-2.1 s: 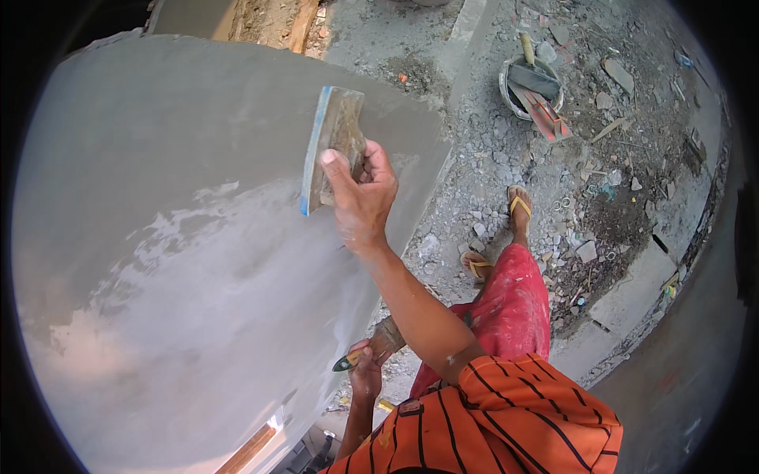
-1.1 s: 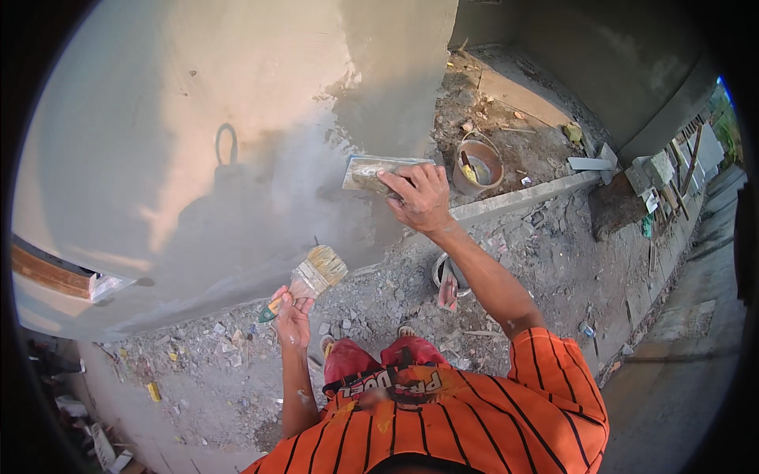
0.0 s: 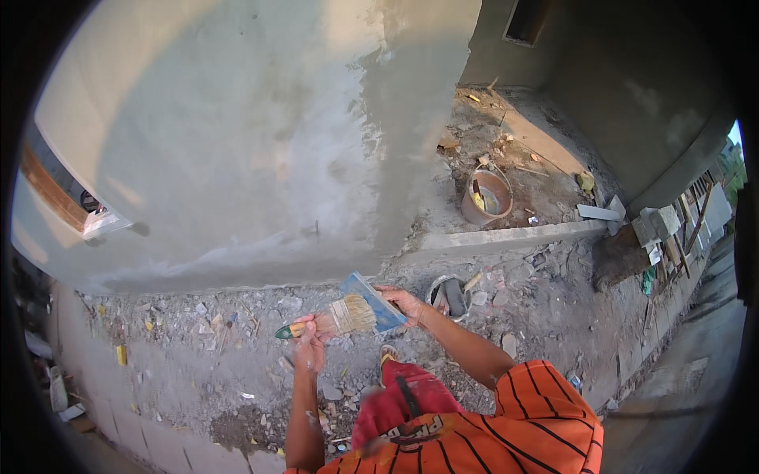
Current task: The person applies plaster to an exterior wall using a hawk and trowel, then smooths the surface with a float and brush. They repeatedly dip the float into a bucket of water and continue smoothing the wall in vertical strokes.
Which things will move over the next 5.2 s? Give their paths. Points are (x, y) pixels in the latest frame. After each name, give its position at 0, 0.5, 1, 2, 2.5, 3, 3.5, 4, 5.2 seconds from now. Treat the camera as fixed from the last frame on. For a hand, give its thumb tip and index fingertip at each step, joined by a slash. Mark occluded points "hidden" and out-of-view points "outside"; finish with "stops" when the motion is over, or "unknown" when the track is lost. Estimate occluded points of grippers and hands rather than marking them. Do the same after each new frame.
blue-edged hand float: (375, 303) outside (419, 118) (408, 69) (400, 195) (394, 263) (393, 232) hidden (392, 204)
paintbrush with green-tipped handle: (332, 319) (341, 297) (367, 298) (381, 266) (370, 261) (362, 273) (342, 288) (349, 284) (334, 303)
left hand: (310, 323)/(308, 317) (321, 307)/(319, 301) (348, 305)/(347, 299) (367, 270)/(365, 264) (356, 268)/(354, 262) (349, 277)/(347, 271) (331, 294)/(328, 289) (338, 292)/(335, 288) (325, 309)/(322, 305)
right hand: (375, 293)/(361, 289) outside (434, 139)/(425, 115) (426, 84)/(421, 66) (402, 124)/(406, 105) (399, 258)/(392, 252) (397, 233)/(395, 232) unknown

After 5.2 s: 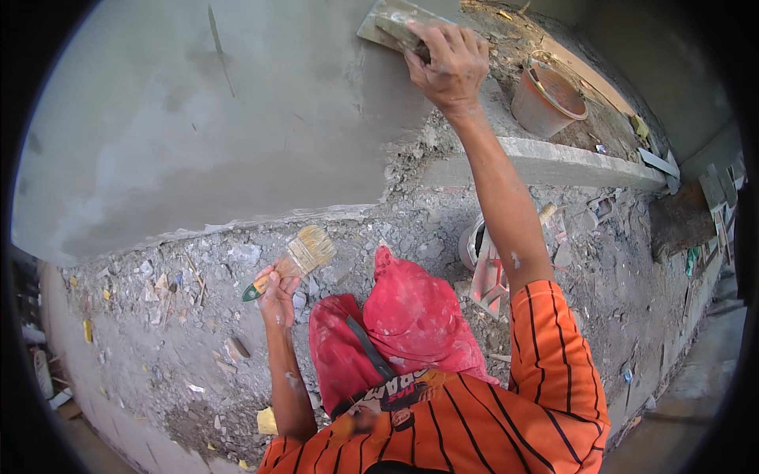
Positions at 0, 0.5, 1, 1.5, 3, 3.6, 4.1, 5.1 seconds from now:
blue-edged hand float: (403, 28) (370, 182) (360, 166) (374, 87) hidden (410, 157) hidden hidden
paintbrush with green-tipped handle: (292, 262) (302, 292) (304, 292) (302, 294) (294, 244) (303, 249) (313, 232) (305, 146)
left hand: (273, 274)/(270, 266) (284, 302)/(282, 296) (286, 302)/(283, 295) (284, 306)/(282, 298) (276, 260)/(272, 251) (281, 266)/(278, 257) (284, 253)/(279, 243) (265, 178)/(257, 164)
right hand: (414, 50)/(419, 28) (381, 184)/(378, 170) (371, 175)/(368, 158) (382, 97)/(378, 92) unknown

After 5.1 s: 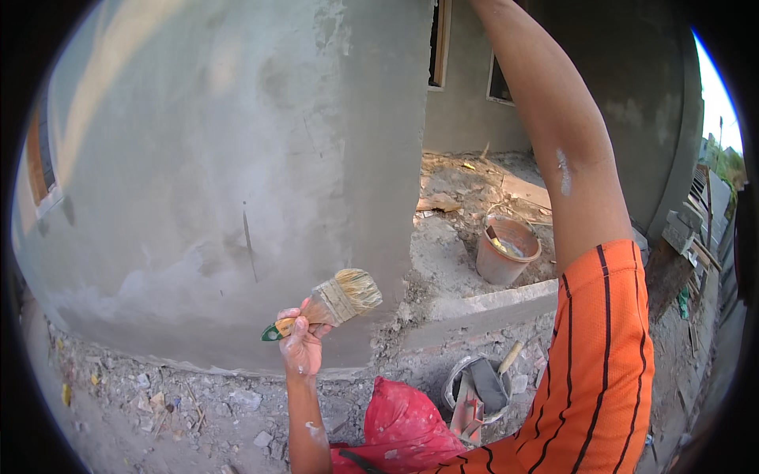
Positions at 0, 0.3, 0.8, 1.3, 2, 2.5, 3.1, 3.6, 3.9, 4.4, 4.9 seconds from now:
blue-edged hand float: hidden (360, 91) (390, 323) (379, 317) (365, 310) (365, 148) (358, 233) (366, 239) (346, 30) (357, 226) (350, 276)
paintbrush with green-tipped handle: (326, 305) (324, 312) (296, 293) (319, 341) (332, 344) (315, 338) (319, 345) (274, 331) (300, 344) (311, 353) (319, 356)
left hand: (301, 320)/(296, 312) (301, 326)/(296, 318) (277, 310)/(270, 301) (308, 348)/(301, 340) (310, 350)/(305, 341) (299, 346)/(292, 339) (302, 357)/(295, 349) (259, 344)/(251, 339) (287, 355)/(280, 348) (295, 364)/(287, 357) (303, 366)/(295, 359)
right hand: outside (371, 96)/(376, 76) (385, 297)/(378, 297) (405, 8)/outside (365, 295)/(358, 294) (375, 153)/(376, 136) (361, 238)/(362, 222) (366, 240)/(366, 230) (347, 24)/(358, 7) (365, 227)/(356, 213) (331, 18)/(345, 4)

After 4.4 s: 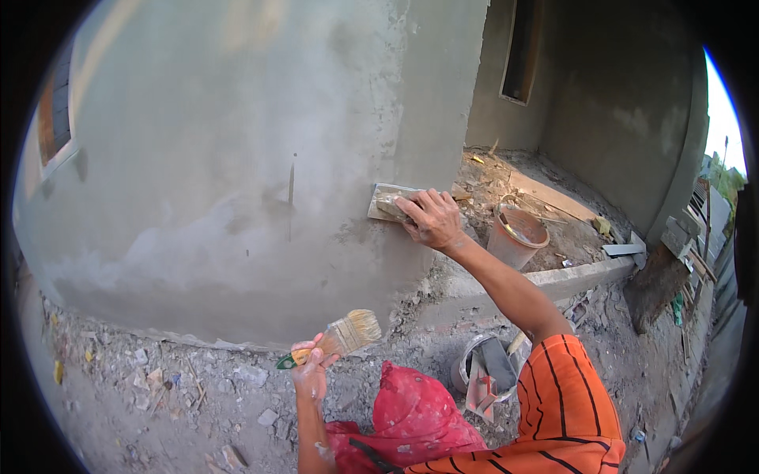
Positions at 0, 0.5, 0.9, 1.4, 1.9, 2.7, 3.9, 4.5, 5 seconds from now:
blue-edged hand float: (397, 204) (388, 261) (380, 308) (394, 267) (406, 230) hidden hidden outside hidden
paintbrush with green-tipped handle: (334, 339) (346, 344) (346, 337) (321, 320) (336, 333) (342, 41) (452, 19) outside outside
left hand: (317, 351)/(308, 343) (328, 356)/(319, 348) (320, 344)/(312, 335) (298, 336)/(288, 328) (317, 346)/(307, 338) (239, 48)/(216, 55) outside outside outside
right hand: (405, 205)/(399, 190) outside (380, 287)/(370, 291) outside (415, 233)/(407, 221) unknown

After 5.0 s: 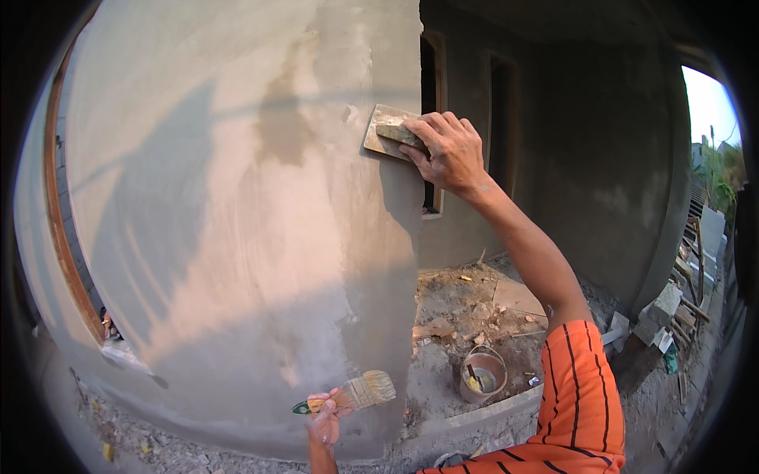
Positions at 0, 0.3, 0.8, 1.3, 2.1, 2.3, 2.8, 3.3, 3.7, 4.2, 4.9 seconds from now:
blue-edged hand float: (396, 134) (397, 233) (396, 353) (448, 422) (437, 337) (447, 256) (414, 155) (406, 110) (383, 109) (383, 106) (395, 70)
paintbrush with green-tipped handle: (349, 395) (350, 391) (356, 398) (336, 432) (343, 434) (332, 432) (299, 442) (302, 445) stops
left hand: (330, 399)/(323, 393) (332, 397)/(326, 391) (336, 402)/(331, 394) (319, 434)/(315, 428) (325, 440)/(318, 434) (315, 438)/(309, 433) (283, 450)/(276, 444) (287, 455)/(279, 452) stops
right hand: (408, 140)/(411, 118) outside (399, 352)/(394, 344) (447, 423)/(442, 424) (442, 327)/(438, 322) (449, 259)/(454, 251) (412, 164)/(426, 156) (401, 112)/(413, 110) (384, 114)/(396, 108) (381, 111)/(393, 105) (396, 65)/(402, 65)

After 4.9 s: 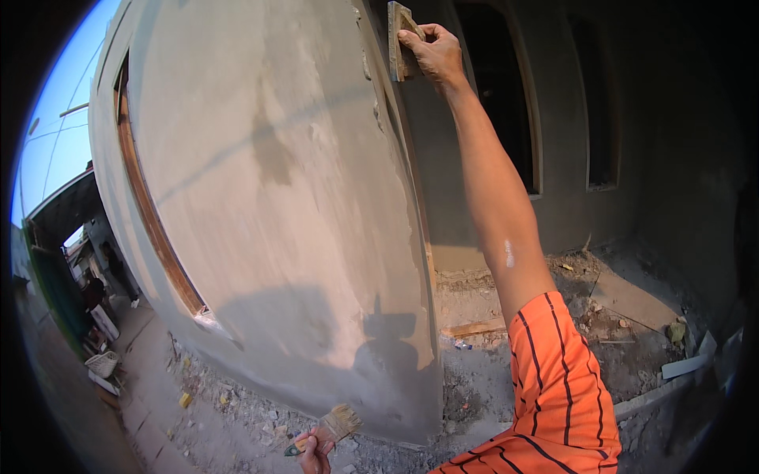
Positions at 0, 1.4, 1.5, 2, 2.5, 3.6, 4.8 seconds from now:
blue-edged hand float: (402, 41) (381, 4) outside (470, 166) (456, 371) (436, 239) (434, 377)
paintbrush with green-tipped handle: (326, 430) (325, 428) (322, 430) (345, 419) (375, 396) (350, 419) (375, 418)
left hand: (309, 439)/(303, 434) (311, 436)/(310, 433) (307, 436)/(307, 434) (329, 426)/(325, 419) (351, 403)/(348, 395) (327, 428)/(323, 420) (346, 422)/(344, 412)
right hand: (398, 35)/(412, 33) outside outside (474, 160)/(473, 152) (464, 366)/(456, 353) (430, 247)/(447, 234) (441, 378)/(440, 362)

